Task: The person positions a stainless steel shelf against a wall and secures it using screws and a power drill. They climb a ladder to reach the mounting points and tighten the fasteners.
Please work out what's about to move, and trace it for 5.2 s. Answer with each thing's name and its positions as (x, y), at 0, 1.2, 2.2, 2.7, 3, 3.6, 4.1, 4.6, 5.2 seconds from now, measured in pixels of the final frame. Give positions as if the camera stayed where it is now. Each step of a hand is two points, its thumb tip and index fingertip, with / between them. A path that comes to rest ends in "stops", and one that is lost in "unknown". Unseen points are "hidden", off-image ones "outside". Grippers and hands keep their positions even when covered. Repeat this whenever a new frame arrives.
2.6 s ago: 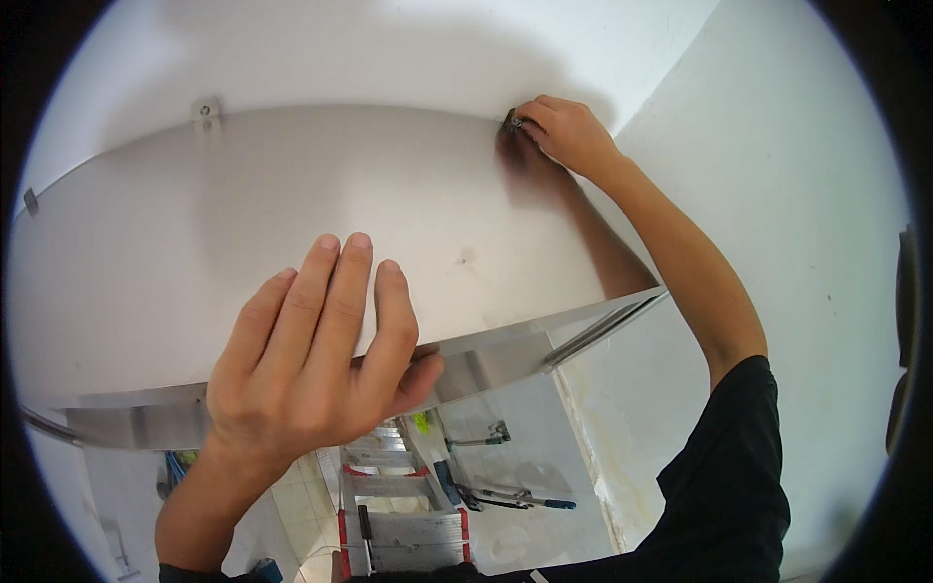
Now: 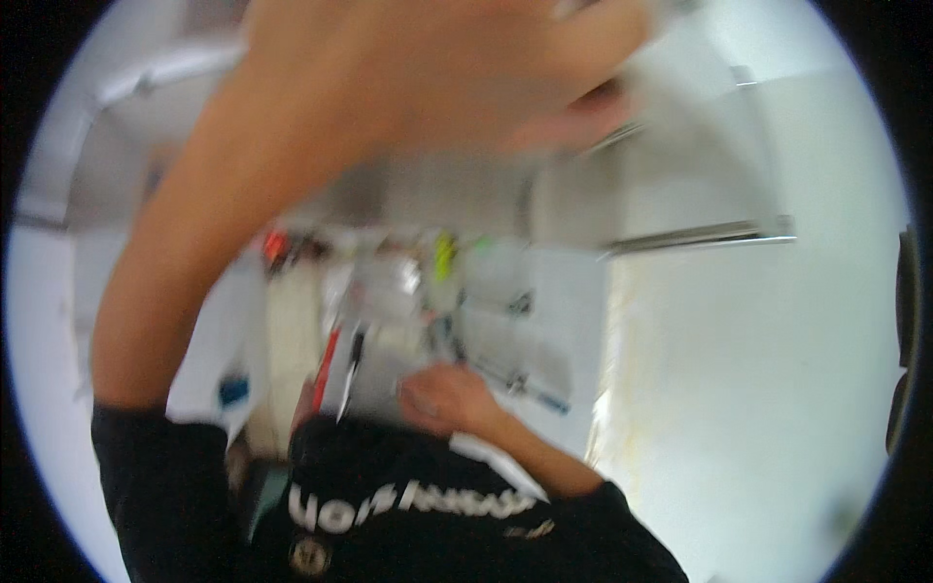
small silver spanner: hidden (674, 0) (679, 18) (677, 16) (681, 16) (683, 11) hidden hidden (687, 27)
left hand: (587, 66)/outside (572, 88)/(546, 9) (587, 88)/outside (596, 95)/(553, 3) (588, 88)/(545, 1) (592, 87)/(573, 3) unknown
right hand: (410, 405)/(409, 392) (686, 6)/(687, 4) outside/(690, 13) outside/(691, 15) outside/(685, 8) outside/(694, 9) outside (716, 26)/(720, 30) (695, 14)/(705, 23)

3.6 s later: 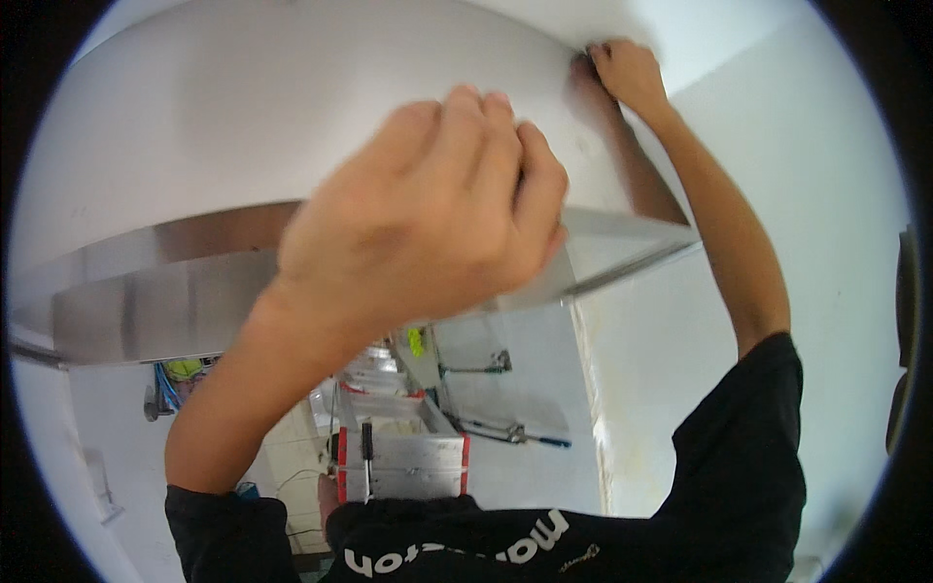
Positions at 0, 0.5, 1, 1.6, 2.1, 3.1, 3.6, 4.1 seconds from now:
small silver spanner: (590, 60) hidden hidden (597, 68) (602, 64) (489, 475) (409, 459) (406, 460)
left hand: (526, 203)/(502, 136) (453, 134)/(482, 52) (560, 211)/(589, 177) (545, 224)/(541, 205) (558, 220)/(543, 203) unknown
right hand: (588, 46)/(600, 54) (585, 35)/(598, 40) (622, 61)/(626, 63) (601, 54)/(612, 59) (604, 53)/(614, 57) (485, 448)/(487, 432) (407, 468)/(406, 457) (419, 469)/(414, 458)

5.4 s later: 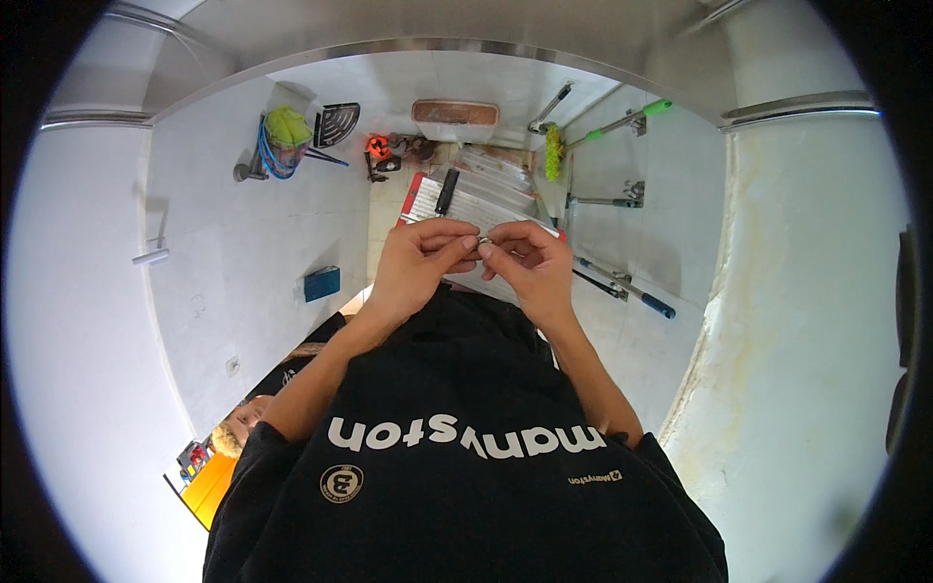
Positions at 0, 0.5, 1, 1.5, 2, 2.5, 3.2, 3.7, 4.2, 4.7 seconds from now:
ratchet wrench with black grip: (443, 204) (443, 204) (443, 204) (443, 204) (443, 204) (448, 198) (93, 401) (60, 157) hidden hidden
small metal nut with washer: (481, 242) (476, 250) (476, 249) (448, 266) (428, 226) (499, 250) hidden hidden hidden hidden
left hand: (471, 240)/(476, 232) (464, 251)/(472, 241) (459, 248)/(467, 243) (435, 261)/(454, 256) (397, 240)/(419, 228) (440, 230)/(423, 206) (97, 383)/(90, 386) (63, 134)/(72, 135) unknown
right hand: (483, 252)/(486, 236) (479, 260)/(484, 249) (481, 265)/(485, 248) (454, 274)/(447, 257) (444, 228)/(441, 216) (500, 254)/(497, 248) unknown

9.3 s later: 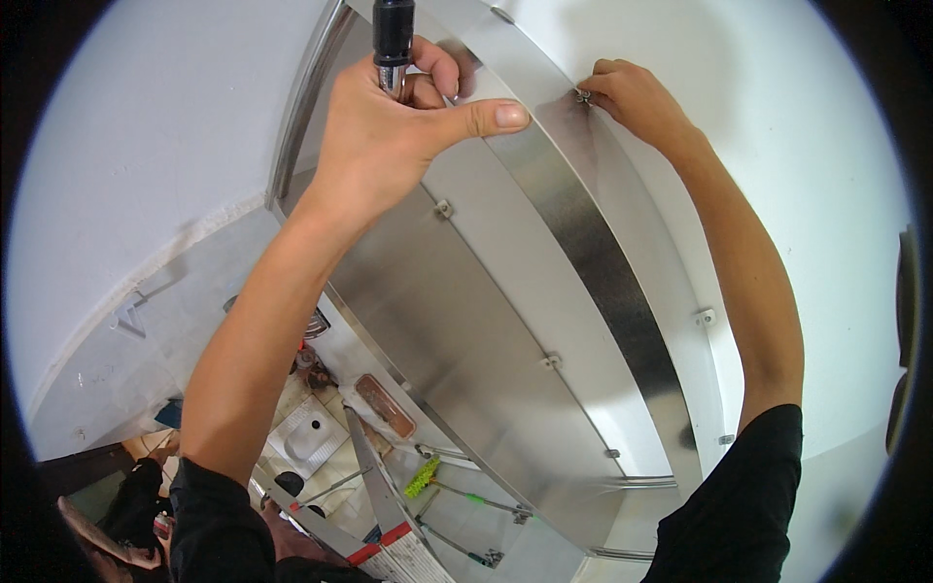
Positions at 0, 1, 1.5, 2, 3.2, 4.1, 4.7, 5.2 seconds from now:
ratchet wrench with black grip: (392, 50) (393, 51) (396, 54) (433, 59) (409, 551) (418, 581) stops
left hand: (513, 117)/(448, 99) (524, 120)/(451, 104) (526, 121)/(454, 103) (524, 112)/(467, 103) (367, 538)/(377, 523) (405, 565)/(415, 558) (387, 563)/(403, 551) (246, 549)/(238, 542)
right hand: (597, 95)/(591, 92) (599, 97)/(594, 90) (618, 95)/(599, 89) (601, 92)/(596, 87) outside (434, 481)/(432, 463) (400, 461)/(401, 448) (455, 572)/(457, 561)

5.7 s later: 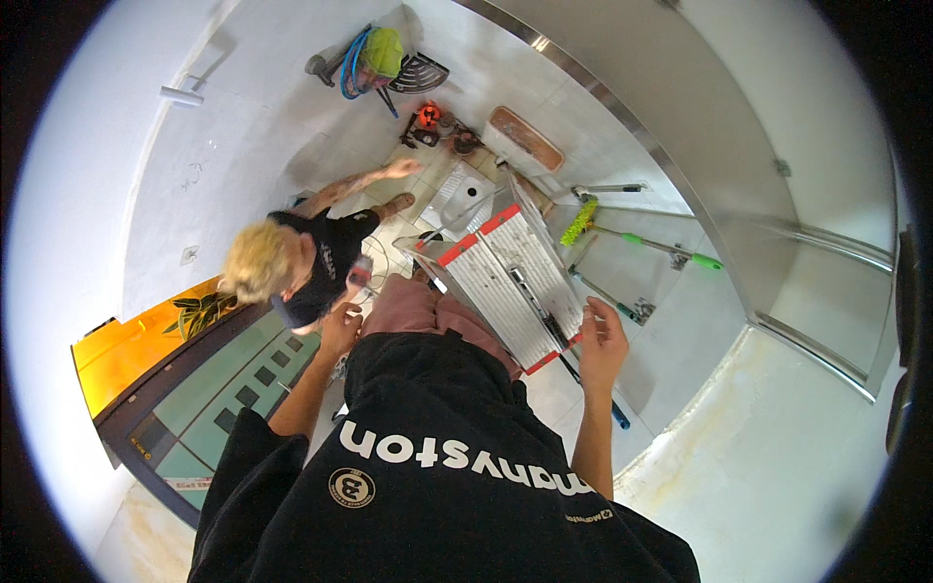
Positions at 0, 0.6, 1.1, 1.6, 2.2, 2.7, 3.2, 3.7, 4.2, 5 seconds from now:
left hand: (359, 317)/(358, 310) (378, 278)/(378, 270) (414, 243)/(416, 238) (414, 249)/(417, 244) outside outside outside (533, 377)/(542, 391) (411, 198)/(445, 199) (489, 10)/outside
right hand: (588, 315)/(591, 301) (584, 310)/(587, 298) (585, 326)/(586, 313) (589, 316)/(591, 305) (578, 303)/(581, 290) (542, 305)/(545, 290) (575, 307)/(579, 291) (566, 295)/(571, 281) (533, 263)/(527, 253) (575, 204)/(582, 194)

